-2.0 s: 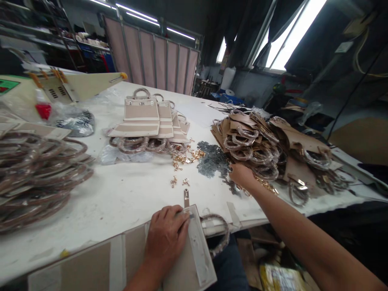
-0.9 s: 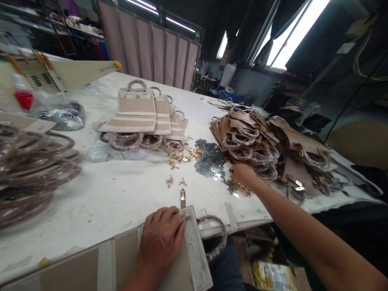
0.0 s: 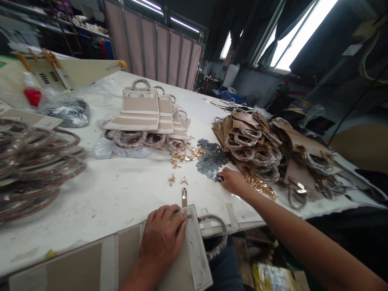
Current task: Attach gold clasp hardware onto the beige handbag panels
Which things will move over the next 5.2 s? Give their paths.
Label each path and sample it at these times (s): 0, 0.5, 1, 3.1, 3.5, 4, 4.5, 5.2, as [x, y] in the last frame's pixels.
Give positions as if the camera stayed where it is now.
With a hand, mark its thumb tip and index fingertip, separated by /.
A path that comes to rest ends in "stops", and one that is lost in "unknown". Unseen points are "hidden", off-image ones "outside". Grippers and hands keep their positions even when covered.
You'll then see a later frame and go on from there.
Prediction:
small gray metal backing plate: hidden hidden hidden hidden [212, 207] [193, 231] [196, 252] [196, 249]
flat metal pressing tool: hidden hidden [233, 188] hidden [237, 230] [210, 235] [209, 245] [205, 239]
left hand: [182, 219]/[187, 216] [182, 220]/[187, 216] [183, 219]/[188, 216] [179, 229]/[182, 224] [184, 231]/[188, 227] [184, 226]/[189, 220] stops
right hand: [224, 181]/[218, 177] [223, 184]/[213, 177] [231, 180]/[223, 172] unknown

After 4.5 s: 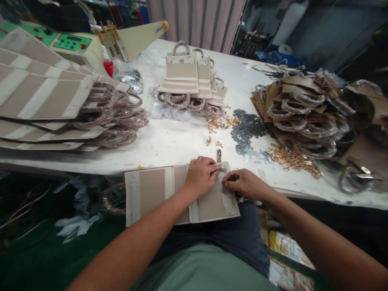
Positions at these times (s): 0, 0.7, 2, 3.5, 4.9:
flat metal pressing tool: [236, 186] [233, 183] [239, 160] [232, 159] [234, 155]
left hand: [217, 171]/[221, 168] [218, 171]/[221, 169] [217, 169]/[221, 167] [215, 165]/[210, 168] [215, 165]/[210, 167]
right hand: [227, 185]/[223, 186] [226, 184]/[222, 184] [254, 137]/[253, 151] [228, 144]/[233, 161] [237, 144]/[240, 162]

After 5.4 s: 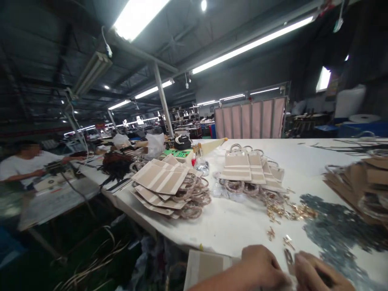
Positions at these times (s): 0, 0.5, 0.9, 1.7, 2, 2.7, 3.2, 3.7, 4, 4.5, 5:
beige and brown handbag panel with handles: [227, 275] [227, 275] [227, 275] [227, 275] [227, 275] [227, 275] [227, 275] [227, 275] outside [253, 277] outside
flat metal pressing tool: [310, 268] [313, 281] [317, 269] outside outside outside outside outside outside outside outside
left hand: outside/[284, 283] outside/[284, 274] outside outside outside outside outside outside outside [249, 261]/[241, 228] [258, 252]/[268, 238]

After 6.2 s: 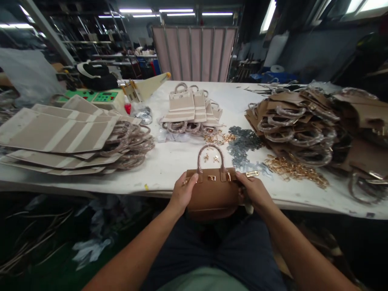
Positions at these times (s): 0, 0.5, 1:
flat metal pressing tool: [246, 200] [249, 184] [212, 154]
right hand: [236, 173]/[238, 186] [234, 165]/[237, 163] [210, 130]/[212, 138]

